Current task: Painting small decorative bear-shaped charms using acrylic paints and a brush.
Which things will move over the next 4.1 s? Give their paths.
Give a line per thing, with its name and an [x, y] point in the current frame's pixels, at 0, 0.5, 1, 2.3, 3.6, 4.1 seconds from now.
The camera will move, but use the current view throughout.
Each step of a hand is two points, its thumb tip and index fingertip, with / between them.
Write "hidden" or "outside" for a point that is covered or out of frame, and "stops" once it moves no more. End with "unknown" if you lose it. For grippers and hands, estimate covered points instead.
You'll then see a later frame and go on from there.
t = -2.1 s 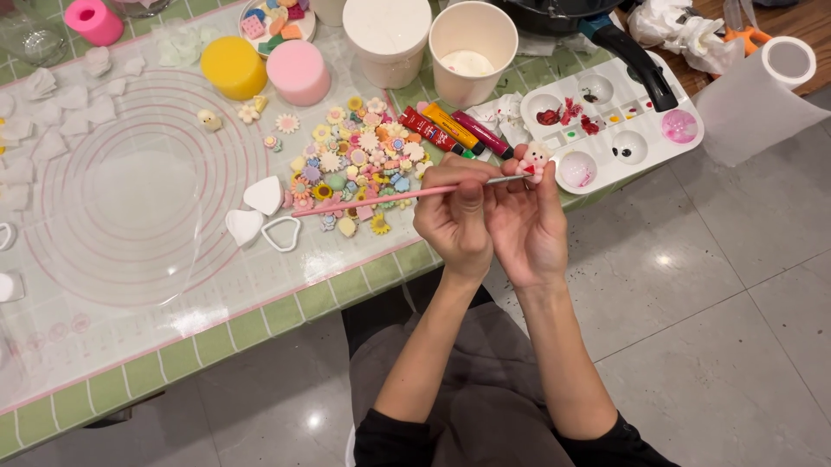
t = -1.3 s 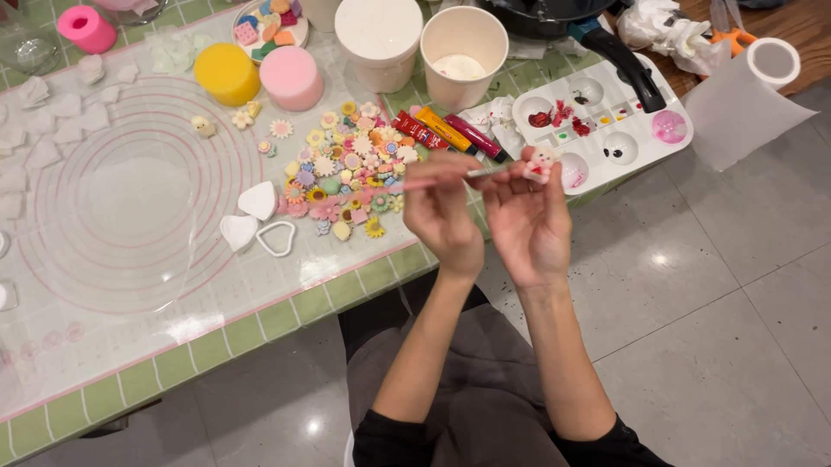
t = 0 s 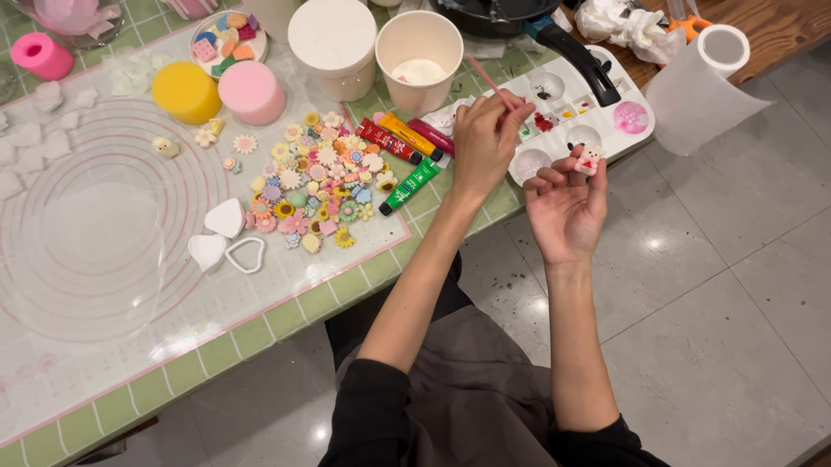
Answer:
pink-handled paintbrush: [499, 91] [335, 149] [321, 194] [327, 203] stops
small white bear charm: [588, 160] [460, 152] [434, 163] stops
left hand: [528, 107]/[526, 112] [365, 145]/[387, 149] [355, 179]/[367, 182] [371, 183]/[377, 184] stops
right hand: [604, 164]/[581, 152] [479, 158]/[452, 146] [450, 165]/[422, 154] stops

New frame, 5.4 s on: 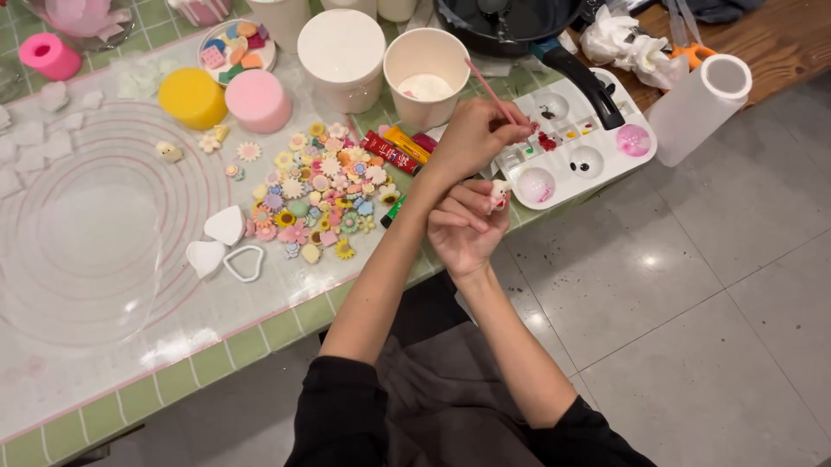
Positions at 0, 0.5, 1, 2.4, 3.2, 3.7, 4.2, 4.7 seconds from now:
pink-handled paintbrush: [499, 104] [495, 102] [484, 97] [310, 244] stops
small white bear charm: [500, 195] [496, 185] [490, 189] [413, 173] stops
left hand: [524, 127]/[527, 124] [521, 130]/[525, 127] [518, 126]/[522, 124] [359, 212]/[361, 206] stops
right hand: [505, 198]/[493, 191] [504, 191]/[490, 181] [502, 191]/[484, 185] [431, 174]/[405, 166] stops

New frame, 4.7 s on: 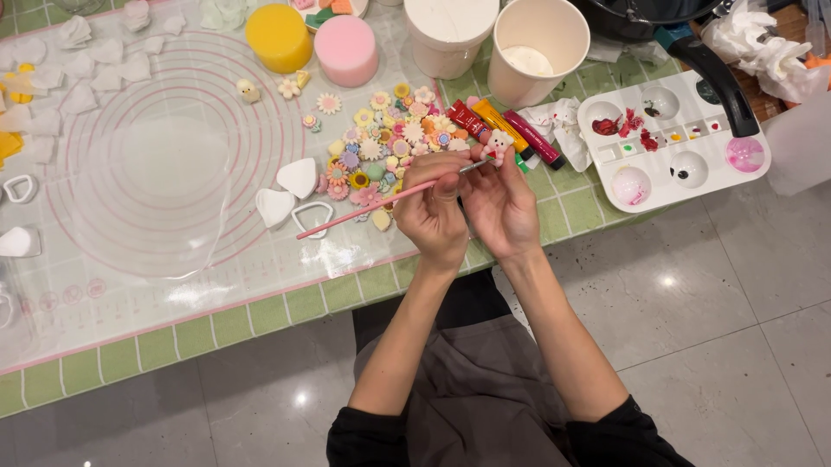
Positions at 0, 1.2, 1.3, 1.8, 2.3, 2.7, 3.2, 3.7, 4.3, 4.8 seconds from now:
pink-handled paintbrush: [395, 197] [399, 207] [400, 207] [392, 204] [534, 54] [596, 91] [597, 95] [471, 120] [426, 195] [427, 192]
small white bear charm: [497, 147] [497, 148] [497, 147] [505, 142] [568, 177] [599, 195] [594, 190] [555, 162] [518, 148] [520, 148]
left hand: [455, 174]/[453, 170] [461, 180]/[458, 173] [463, 179]/[458, 172] [454, 174]/[454, 168] [573, 76]/[577, 79] [620, 120]/[621, 120] [622, 127]/[620, 126] [498, 119]/[501, 121] [481, 168]/[479, 169] [481, 165]/[482, 168]
right hand: [516, 152]/[489, 137] [518, 153]/[491, 141] [518, 153]/[492, 142] [524, 148]/[498, 133] [578, 181]/[558, 167] [611, 194]/[592, 182] [606, 193]/[587, 180] [570, 167]/[548, 152] [531, 157]/[508, 141] [532, 157]/[510, 143]

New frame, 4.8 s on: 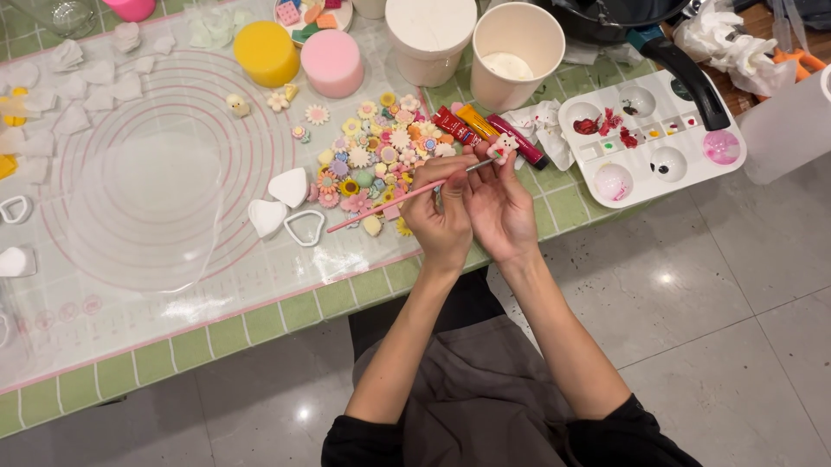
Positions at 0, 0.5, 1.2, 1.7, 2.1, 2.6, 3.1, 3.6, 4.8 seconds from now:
pink-handled paintbrush: [412, 195] [412, 197] [414, 200] [413, 200] [413, 201] [410, 202] [409, 210] [417, 215] [421, 219]
left hand: [462, 165]/[464, 168] [462, 168]/[463, 169] [463, 170]/[466, 171] [462, 170]/[463, 171] [463, 170]/[464, 170] [459, 170]/[460, 171] [462, 181]/[459, 179] [473, 181]/[466, 179] [478, 184]/[468, 182]

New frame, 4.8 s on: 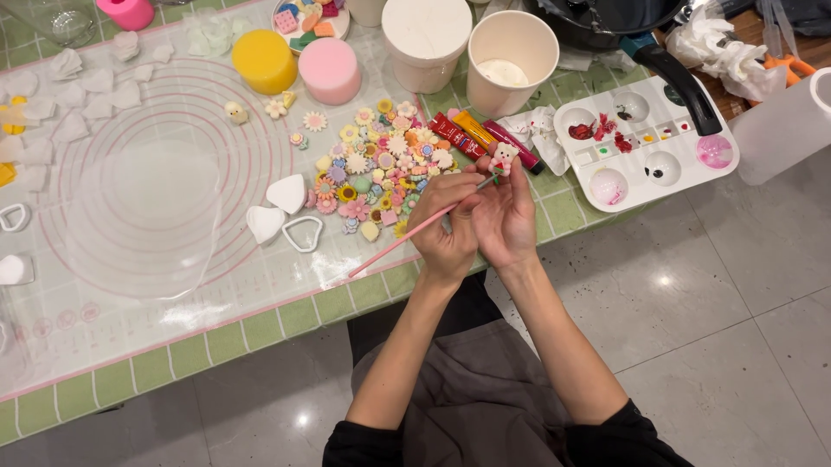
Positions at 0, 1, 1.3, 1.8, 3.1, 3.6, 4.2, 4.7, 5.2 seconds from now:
pink-handled paintbrush: [425, 224] [425, 226] [425, 226] [418, 227] [421, 224] [406, 165] [518, 113] [510, 109] [514, 105]
small white bear charm: [503, 158] [501, 159] [501, 158] [505, 160] [507, 163] [521, 168] [623, 165] [594, 115] [587, 115]
left hand: [481, 190]/[472, 187] [481, 190]/[471, 188] [481, 191]/[471, 188] [472, 195]/[466, 191] [474, 193]/[469, 191] [421, 156]/[428, 154] [539, 128]/[528, 131] [532, 123]/[525, 127] [525, 117]/[522, 118]
right hand: [521, 163]/[492, 150] [520, 163]/[492, 150] [519, 163]/[492, 151] [521, 163]/[493, 150] [522, 163]/[498, 151] [541, 168]/[510, 156] [637, 174]/[615, 159] [613, 127]/[587, 107] [606, 121]/[580, 105]

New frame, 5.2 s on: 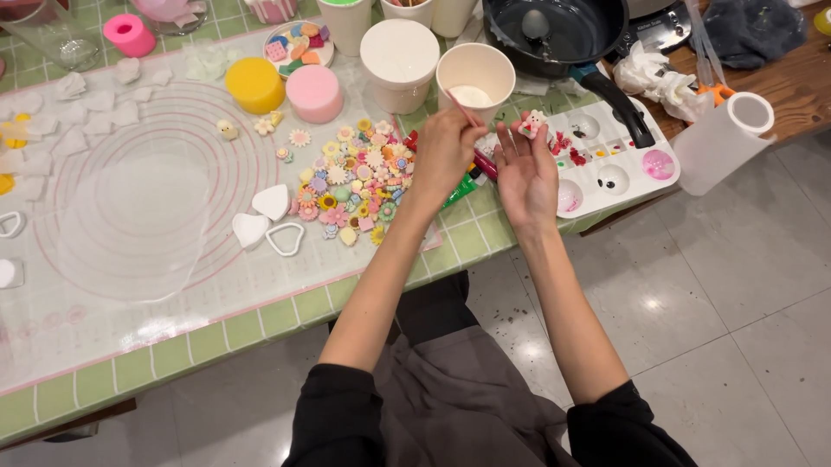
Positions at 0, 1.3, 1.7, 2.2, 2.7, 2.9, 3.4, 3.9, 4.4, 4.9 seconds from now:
pink-handled paintbrush: [467, 115] [419, 93] [432, 97] [566, 141] [604, 135] [607, 140] [610, 146] [571, 122] [303, 114] [297, 145]
small white bear charm: [532, 123] [527, 125] [525, 122] [486, 129] [478, 128] [479, 128] [482, 131] [478, 130] [449, 137] [416, 142]
left hand: [478, 126]/[475, 127] [453, 112]/[456, 111] [456, 114]/[455, 112] [616, 155]/[612, 157] [615, 148]/[606, 147] [620, 153]/[608, 150] [620, 158]/[606, 157] [606, 140]/[602, 142] [365, 106]/[374, 109] [353, 139]/[367, 140]
right hand: [548, 128]/[526, 114] [544, 129]/[520, 116] [542, 128]/[520, 115] [505, 135]/[482, 122] [494, 132]/[469, 120] [494, 132]/[468, 120] [496, 133]/[470, 121] [494, 135]/[465, 122] [467, 137]/[437, 130] [434, 140]/[405, 134]

